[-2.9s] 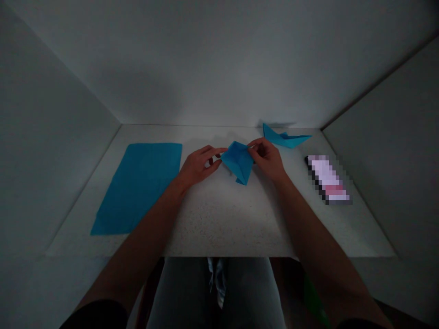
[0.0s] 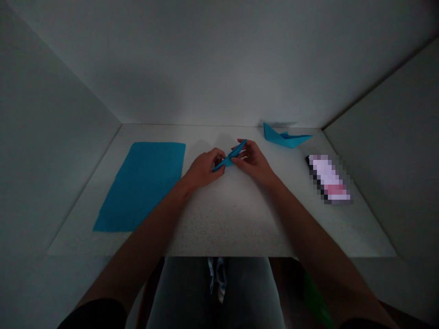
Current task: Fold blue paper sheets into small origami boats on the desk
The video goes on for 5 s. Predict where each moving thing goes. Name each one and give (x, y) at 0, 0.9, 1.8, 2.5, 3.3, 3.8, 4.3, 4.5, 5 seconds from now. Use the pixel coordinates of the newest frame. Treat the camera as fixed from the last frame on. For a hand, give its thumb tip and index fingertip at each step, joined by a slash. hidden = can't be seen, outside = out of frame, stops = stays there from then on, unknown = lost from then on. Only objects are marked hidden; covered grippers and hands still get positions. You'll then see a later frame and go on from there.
blue folded paper boat: (230, 157) (227, 155) (230, 154) (229, 144) (232, 160) (225, 156) (223, 155) (230, 154) (289, 152)
left hand: (224, 168)/(225, 159) (214, 153)/(221, 150) (220, 149)/(219, 151) (220, 150)/(214, 145) (231, 176)/(231, 144) (225, 155)/(221, 160) (203, 135)/(203, 147) (196, 132)/(195, 139) (186, 130)/(188, 136)

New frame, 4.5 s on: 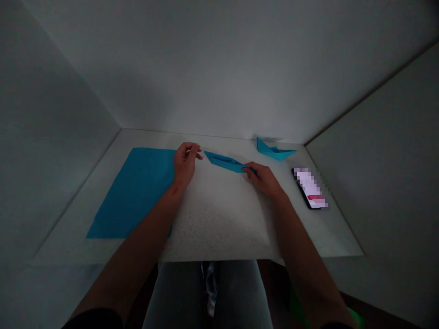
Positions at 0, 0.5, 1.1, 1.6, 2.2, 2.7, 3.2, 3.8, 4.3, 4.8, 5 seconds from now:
blue folded paper boat: (227, 163) (278, 164) stops
blue paper sheet: (139, 187) (139, 187) (152, 191) (230, 227) (234, 216) (224, 203) (223, 223) (228, 222) (223, 220) stops
left hand: (198, 143)/(196, 149) (190, 140)/(190, 145) (166, 236)/(157, 206) (211, 272)/(229, 259) (208, 244)/(204, 215) (193, 212)/(194, 208) (188, 210)/(193, 208) (234, 234)/(229, 207) (235, 233)/(226, 203) (226, 223)/(226, 201) (225, 223)/(226, 202)
right hand: (244, 169)/(243, 172) (307, 180)/(314, 173) (276, 213)/(274, 209) (253, 259)/(248, 232) (268, 229)/(255, 215) (258, 219)/(256, 216) (260, 216)/(255, 212) (258, 213)/(255, 197) (240, 235)/(232, 228) (274, 317)/(274, 284) (268, 295)/(270, 261)

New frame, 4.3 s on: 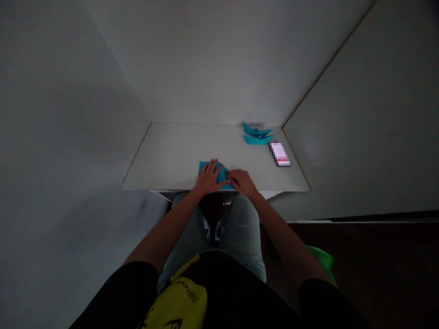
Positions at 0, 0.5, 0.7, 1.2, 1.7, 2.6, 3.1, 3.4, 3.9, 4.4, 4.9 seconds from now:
left hand: (226, 179)/(221, 164) (221, 175)/(221, 164) (220, 174)/(221, 164) (217, 171)/(216, 161) (212, 170)/(204, 159) (219, 188)/(220, 173) (219, 189)/(219, 174) (220, 189)/(218, 173) (217, 192)/(217, 179) (215, 185)/(216, 183) (213, 182)/(216, 179)
right hand: (228, 179)/(224, 178) (247, 219)/(248, 203) (242, 204)/(244, 188) (219, 183)/(219, 170) (218, 184)/(218, 170) (221, 181)/(218, 170) (213, 173)/(214, 162) (213, 175)/(215, 163) (227, 192)/(226, 181) (228, 187)/(226, 184) (231, 183)/(228, 177)

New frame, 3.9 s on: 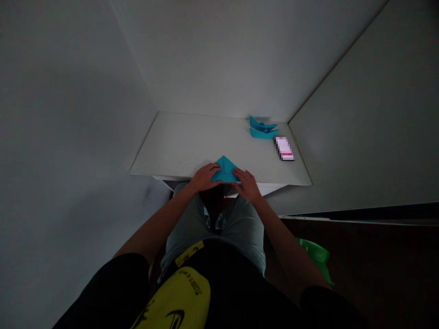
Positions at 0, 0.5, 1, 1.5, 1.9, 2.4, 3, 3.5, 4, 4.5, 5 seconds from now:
blue paper sheet: (225, 171) (226, 168) (226, 172) (226, 172) (225, 172) (224, 172) (226, 170) (225, 176) (225, 176) (224, 177) (224, 180)
left hand: (222, 182)/(222, 170) (221, 175)/(222, 173) (219, 172)/(221, 169) (222, 178)/(227, 173) (219, 184)/(222, 170) (208, 180)/(216, 174) (211, 167)/(209, 162) (208, 179)/(214, 173) (209, 176)/(211, 175) (210, 176)/(208, 165) (210, 175)/(214, 172)
right hand: (232, 182)/(232, 172) (233, 178)/(231, 175) (236, 173)/(233, 169) (234, 172)/(233, 163) (226, 185)/(229, 169) (240, 181)/(235, 174) (241, 167)/(241, 163) (243, 180)/(235, 176) (242, 178)/(238, 176) (237, 175)/(236, 167) (240, 176)/(236, 174)

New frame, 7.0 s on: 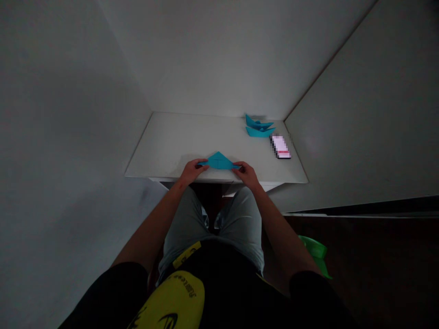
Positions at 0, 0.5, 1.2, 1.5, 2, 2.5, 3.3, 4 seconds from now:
left hand: (209, 166)/(208, 162) (208, 168)/(208, 162) (206, 163)/(207, 159) (209, 166)/(210, 164) (207, 167)/(202, 153) (209, 169)/(210, 166) (216, 179)/(221, 169) (214, 164)/(216, 162)
right hand: (232, 169)/(232, 165) (233, 167)/(233, 163) (234, 166)/(235, 161) (234, 164)/(234, 160) (217, 168)/(214, 161) (226, 168)/(224, 166) (225, 174)/(223, 166) (232, 164)/(232, 163)

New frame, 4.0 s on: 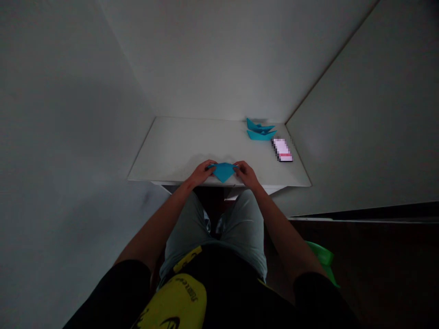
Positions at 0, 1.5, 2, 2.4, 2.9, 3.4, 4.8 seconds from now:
blue paper sheet: (224, 171) (221, 131) (223, 129) (223, 128) (223, 130) (225, 129) (220, 126)
left hand: (216, 167)/(217, 165) (222, 139)/(217, 131) (224, 137)/(222, 123) (225, 135)/(224, 120) (224, 134)/(225, 124) (223, 137)/(225, 123) (211, 120)/(212, 125)
right hand: (233, 167)/(233, 166) (218, 133)/(222, 134) (221, 130)/(222, 126) (222, 128)/(223, 124) (224, 128)/(223, 123) (222, 132)/(223, 122) (228, 122)/(230, 126)

